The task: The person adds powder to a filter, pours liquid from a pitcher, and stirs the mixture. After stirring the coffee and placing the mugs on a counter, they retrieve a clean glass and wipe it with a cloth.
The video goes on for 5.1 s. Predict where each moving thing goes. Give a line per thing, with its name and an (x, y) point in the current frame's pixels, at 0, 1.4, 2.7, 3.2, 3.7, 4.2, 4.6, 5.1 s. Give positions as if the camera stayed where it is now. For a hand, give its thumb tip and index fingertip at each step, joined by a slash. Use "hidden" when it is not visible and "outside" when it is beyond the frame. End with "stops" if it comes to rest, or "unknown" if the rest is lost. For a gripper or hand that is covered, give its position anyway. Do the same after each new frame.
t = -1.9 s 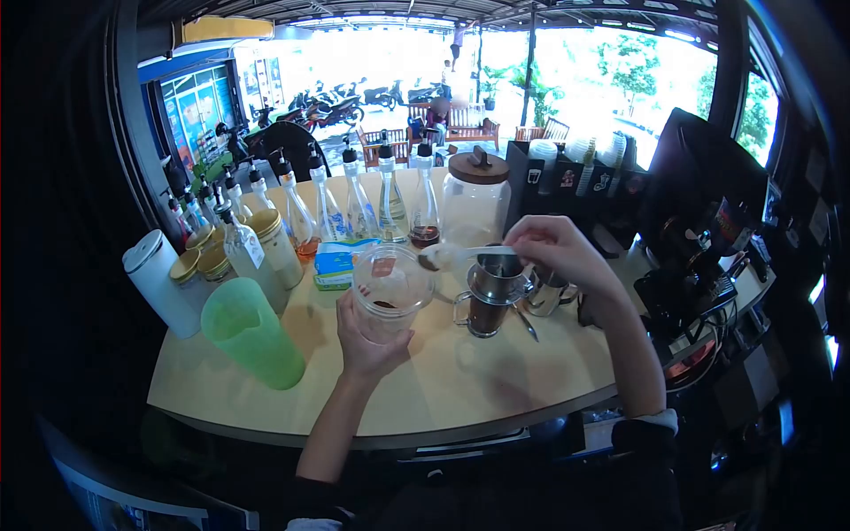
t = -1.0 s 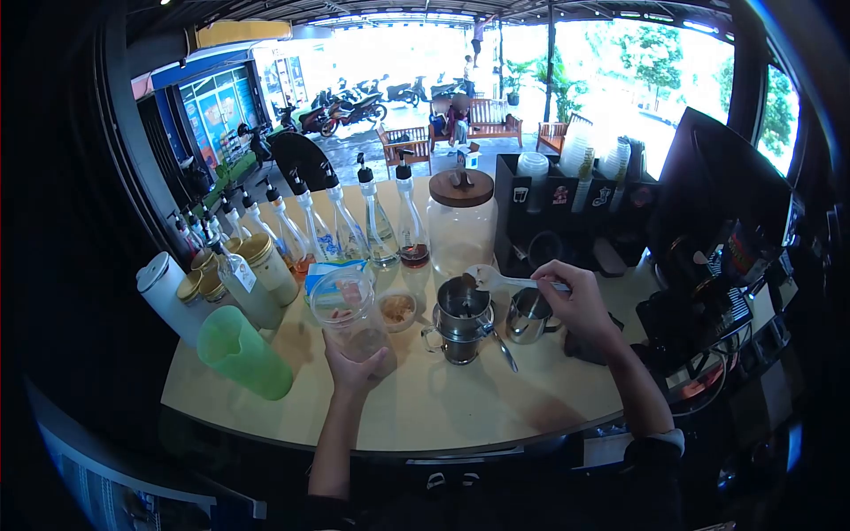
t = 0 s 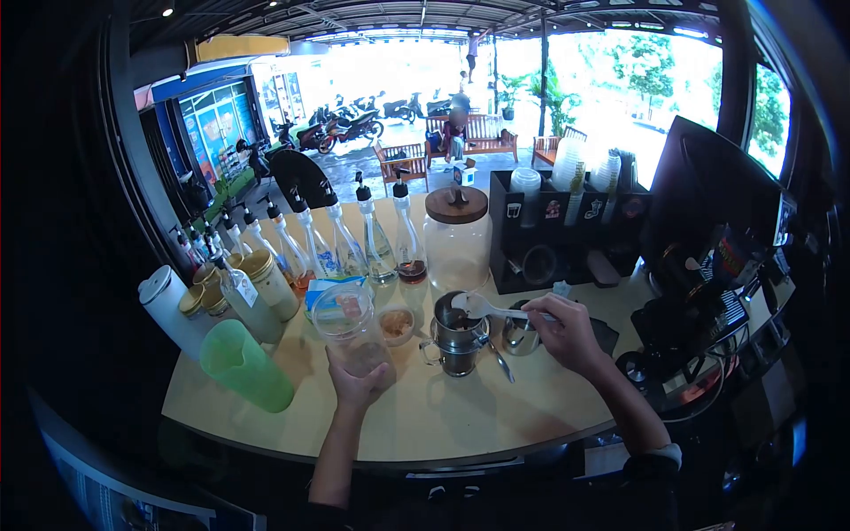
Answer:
small steel pitcher: (521, 332) (521, 332) (528, 328) (510, 279) (495, 270) (492, 275) stops
left hand: (385, 362)/(344, 331) (371, 355)/(321, 330) (467, 347)/(458, 302) stops
right hand: (531, 313)/(529, 308) (410, 298)/(406, 285) (551, 314)/(549, 322) (531, 252)/(541, 256) (508, 241)/(524, 244) (501, 252)/(517, 249) stops

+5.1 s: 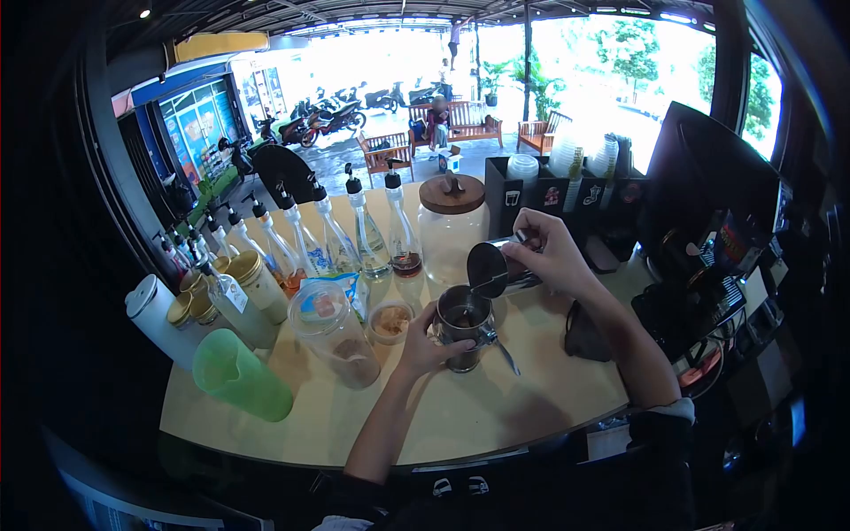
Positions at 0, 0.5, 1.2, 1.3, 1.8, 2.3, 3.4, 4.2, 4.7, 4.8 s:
small steel pitcher: (498, 268) (500, 267) (504, 266) (502, 269) (512, 274) (533, 319) (523, 292) stops
metal spoon: (507, 354) (507, 354) (507, 354) (507, 354) (507, 354) (507, 354) (494, 336) (486, 304) (473, 300) (470, 308)

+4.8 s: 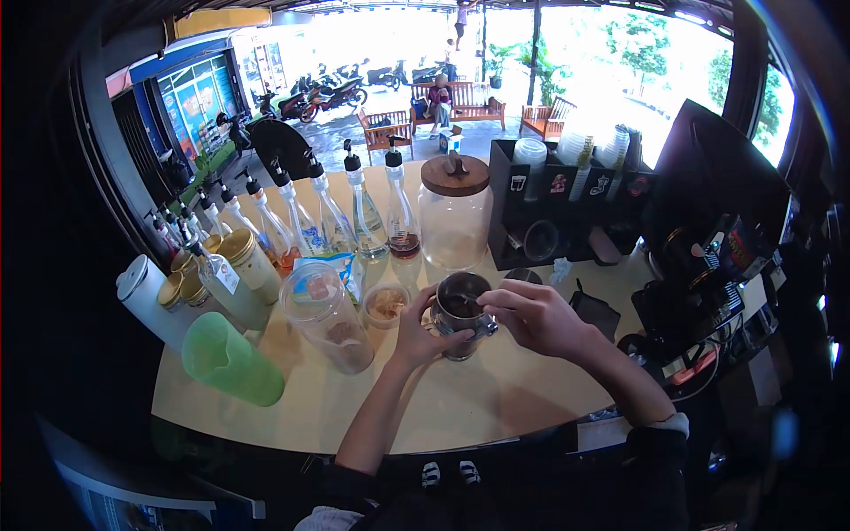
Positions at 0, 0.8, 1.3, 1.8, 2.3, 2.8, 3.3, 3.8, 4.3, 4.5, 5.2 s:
metal spoon: (473, 300) (507, 302) (507, 306) (504, 309) (509, 310) (513, 297) (518, 292) (517, 294) (527, 284) (531, 282) (520, 283)
metal coffee drip filter: (464, 304) (466, 304) (465, 300) (466, 292) (467, 292) (466, 293) (467, 290) (470, 288) (474, 290) (472, 290) (468, 299)
left hand: (471, 330)/(450, 281) (477, 328)/(450, 276) (481, 321)/(456, 269) (471, 318)/(457, 254) (466, 320)/(462, 253) (463, 321)/(467, 254) (464, 316)/(466, 250) (469, 315)/(471, 251) (471, 318)/(473, 254) (471, 320)/(468, 256) (479, 319)/(458, 267)
right hand: (495, 308)/(488, 298) (498, 305)/(497, 292) (503, 313)/(504, 302) (505, 327)/(498, 308) (516, 311)/(510, 295) (523, 280)/(510, 281) (528, 285)/(512, 285) (525, 291)/(512, 288) (526, 271)/(512, 276) (531, 269)/(516, 274) (523, 268)/(513, 269)

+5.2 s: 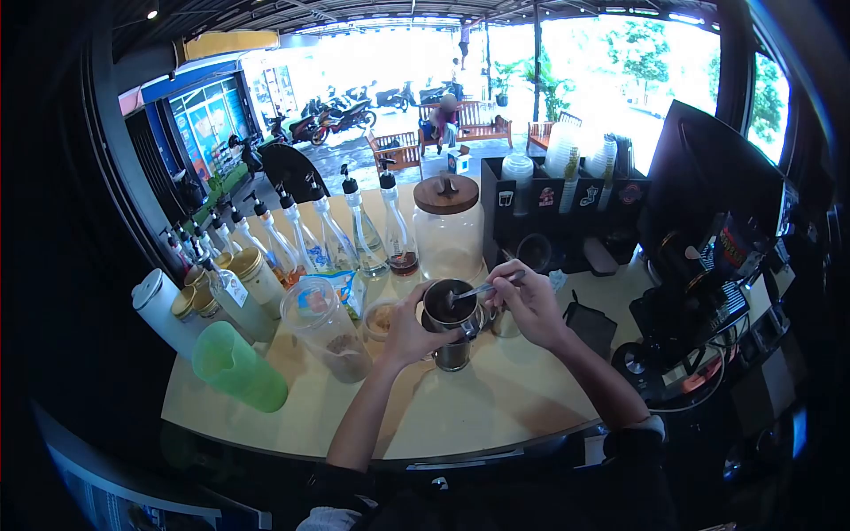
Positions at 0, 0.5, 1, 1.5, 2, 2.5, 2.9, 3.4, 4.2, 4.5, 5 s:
small steel pitcher: (505, 320) (505, 320) (505, 320) (512, 311) (519, 288) (492, 264) (481, 261) (472, 259) stops
metal spoon: (482, 288) (476, 289) (439, 296) (412, 292) stops
left hand: (462, 327)/(443, 279) (453, 329)/(431, 275) (446, 293)/(443, 285) (413, 284)/(415, 272) (409, 280)/(408, 270) (405, 280)/(402, 272) stops
right hand: (497, 277)/(490, 278) (484, 280)/(482, 279) (503, 284)/(503, 263) (533, 305)/(533, 310) (544, 264)/(550, 273) (512, 239)/(521, 238) (495, 239)/(509, 237) (484, 238)/(500, 234) (477, 245)/(493, 235) stops

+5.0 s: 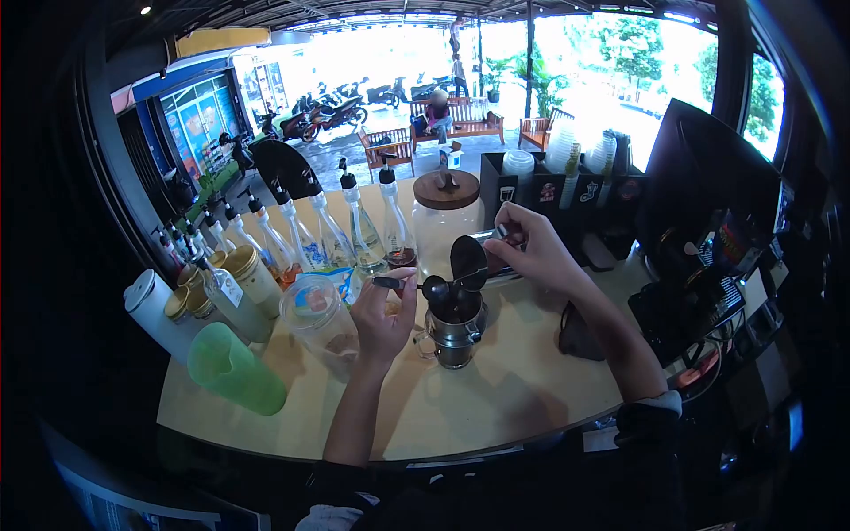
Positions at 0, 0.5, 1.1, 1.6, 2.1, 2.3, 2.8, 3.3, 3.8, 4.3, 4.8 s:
small steel pitcher: (482, 259) (474, 258) (489, 256) (493, 262) (490, 262) (512, 264) (514, 303) (511, 310) (512, 313) (514, 321) (514, 321)
metal spoon: (414, 285) (417, 284) (423, 287) (427, 291) (428, 291) (425, 286) (429, 290) (447, 299) (464, 301) (471, 311) (473, 305)
right hand: (489, 242)/(504, 233) (479, 241)/(497, 232) (493, 238)/(511, 228) (497, 242)/(516, 233) (497, 243)/(513, 236) (522, 241)/(537, 240) (531, 282)/(540, 286) (533, 292)/(536, 294) (489, 302)/(473, 281) (485, 310)/(477, 302) (487, 307)/(483, 298)

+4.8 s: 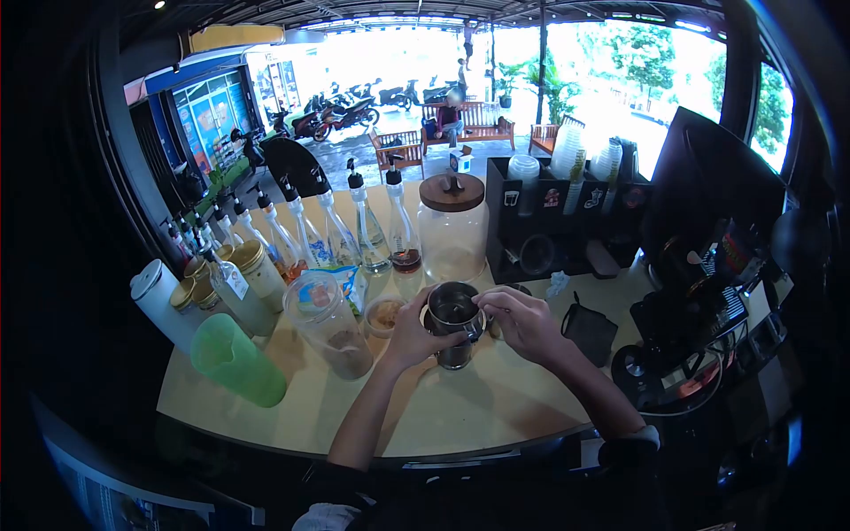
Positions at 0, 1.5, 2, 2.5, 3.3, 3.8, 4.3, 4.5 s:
metal spoon: (471, 305) (487, 290) (488, 283) (478, 290) (487, 277) (487, 283) (479, 289) (473, 291)
metal coffee drip filter: (453, 311) (453, 293) (452, 292) (452, 294) (456, 298) stops
left hand: (465, 334)/(446, 285) (454, 321)/(455, 263) (451, 319)/(452, 262) (454, 321)/(456, 264) (455, 324)/(457, 266) (455, 324)/(453, 267) (456, 324)/(459, 267) (456, 325)/(461, 269)
right hand: (485, 308)/(482, 299) (520, 277)/(505, 278) (506, 266)/(495, 268) (505, 273)/(492, 274) (512, 252)/(500, 257) (512, 254)/(499, 265) (506, 266)/(495, 269) (496, 262)/(485, 271)

